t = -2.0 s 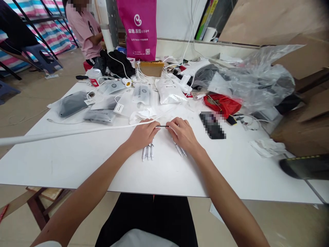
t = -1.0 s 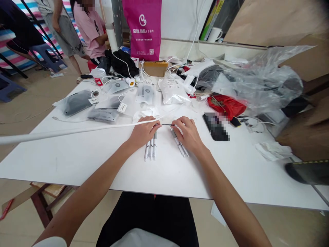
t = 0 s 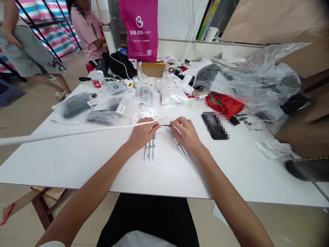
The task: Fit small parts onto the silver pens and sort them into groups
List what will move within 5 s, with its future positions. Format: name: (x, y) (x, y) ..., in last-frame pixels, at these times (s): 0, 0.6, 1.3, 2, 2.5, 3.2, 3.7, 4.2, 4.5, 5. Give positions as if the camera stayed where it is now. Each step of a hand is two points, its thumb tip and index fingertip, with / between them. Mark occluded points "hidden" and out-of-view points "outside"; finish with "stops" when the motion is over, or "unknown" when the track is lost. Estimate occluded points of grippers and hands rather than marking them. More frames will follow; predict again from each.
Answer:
thin black pen refill: (166, 125) (165, 127) (167, 125) (166, 125) (165, 126) (164, 127) (165, 126) (170, 122) (176, 121) (172, 124)
right hand: (173, 127)/(169, 126) (171, 128)/(168, 128) (173, 127)/(170, 126) (171, 128)/(168, 127) (171, 128)/(168, 127) (170, 129)/(167, 128) (171, 129)/(168, 127) (174, 125)/(172, 126) (176, 125)/(176, 125) (172, 128)/(172, 128)

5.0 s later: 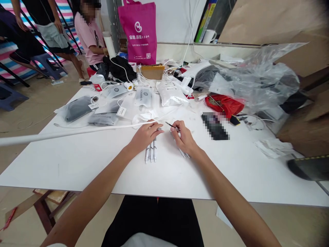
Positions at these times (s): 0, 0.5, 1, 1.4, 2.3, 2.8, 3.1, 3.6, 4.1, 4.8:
right hand: (172, 129)/(173, 129) (171, 129)/(172, 129) (170, 127)/(168, 129) (170, 127)/(165, 125) (170, 127)/(165, 127) (171, 128)/(167, 130) (169, 130)/(164, 129) (168, 131)/(164, 134) (171, 127)/(165, 122) (169, 127)/(164, 124)

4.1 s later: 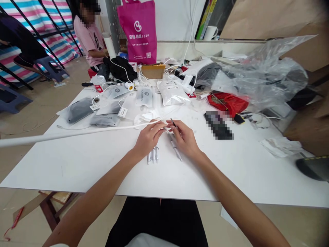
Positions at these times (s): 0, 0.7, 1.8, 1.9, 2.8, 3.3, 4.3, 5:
thin black pen refill: (174, 124) (174, 123) (173, 124) (172, 125) (169, 125) (167, 127) stops
silver pen body with grey grip: (162, 128) (165, 129) (163, 130) (158, 133) (155, 128) (155, 132) (156, 128) hidden
left hand: (164, 130)/(168, 126) (164, 131)/(169, 127) (164, 130)/(170, 126) (164, 130)/(169, 126) (163, 128)/(166, 124) (163, 130)/(168, 127) (160, 129)/(162, 130) (163, 131)/(165, 130)
right hand: (173, 127)/(166, 122) (171, 127)/(166, 124) (171, 127)/(166, 125) (171, 128)/(165, 125) (177, 126)/(169, 124) (176, 129)/(168, 126) (173, 129)/(170, 128) (170, 131)/(165, 129)

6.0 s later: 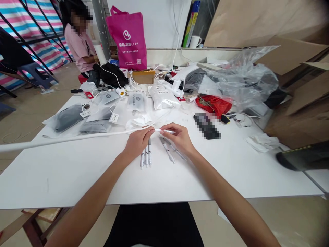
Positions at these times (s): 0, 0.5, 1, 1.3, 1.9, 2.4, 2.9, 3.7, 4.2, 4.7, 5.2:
silver pen body with grey grip: (153, 132) (152, 134) (150, 144) (152, 146) (151, 147) (152, 146) (152, 143) (155, 140) (156, 139) (155, 138) (153, 137)
silver-white pen barrel: (166, 131) (167, 127) (167, 127) (167, 126) (169, 126) (176, 122) (174, 124) (183, 121) (175, 127) (171, 129) (168, 133)
left hand: (153, 131)/(155, 132) (157, 129)/(155, 135) (160, 132)/(160, 134) (163, 135)/(164, 135) (164, 138)/(165, 135) (163, 137)/(163, 137) stops
right hand: (161, 132)/(161, 130) (162, 129)/(165, 126) (165, 127)/(168, 120) (166, 130)/(169, 114) (168, 128)/(169, 118) (175, 121)/(178, 118) (169, 123)/(168, 123) (175, 120)/(173, 121) (168, 125)/(165, 125) (165, 128)/(161, 129) (160, 133)/(159, 135)

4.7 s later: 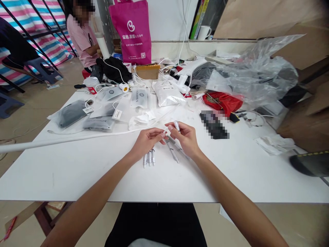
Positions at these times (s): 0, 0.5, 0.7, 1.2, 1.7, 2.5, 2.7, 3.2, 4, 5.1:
silver pen body with grey grip: (159, 137) (157, 135) (152, 135) (149, 133) (149, 132) (151, 133) (151, 135) (151, 136) (160, 132) (160, 134)
silver-white pen barrel: (177, 127) (173, 131) (171, 133) (172, 128) (169, 129) (167, 130) (166, 130) (167, 130) (170, 126) (169, 127)
left hand: (168, 134)/(167, 134) (168, 134)/(167, 134) (167, 133)/(166, 132) (163, 130)/(163, 129) (161, 129)/(162, 127) (163, 131)/(164, 130) (161, 132)/(163, 132) (161, 133)/(164, 134) (160, 134)/(164, 127) (162, 135)/(164, 131)
right hand: (170, 127)/(166, 127) (165, 131)/(163, 134) (162, 134)/(161, 136) (168, 128)/(163, 125) (165, 131)/(160, 127) (162, 132)/(159, 130) (161, 133)/(159, 129) (162, 133)/(159, 129) (165, 128)/(161, 128) (164, 129)/(161, 133)

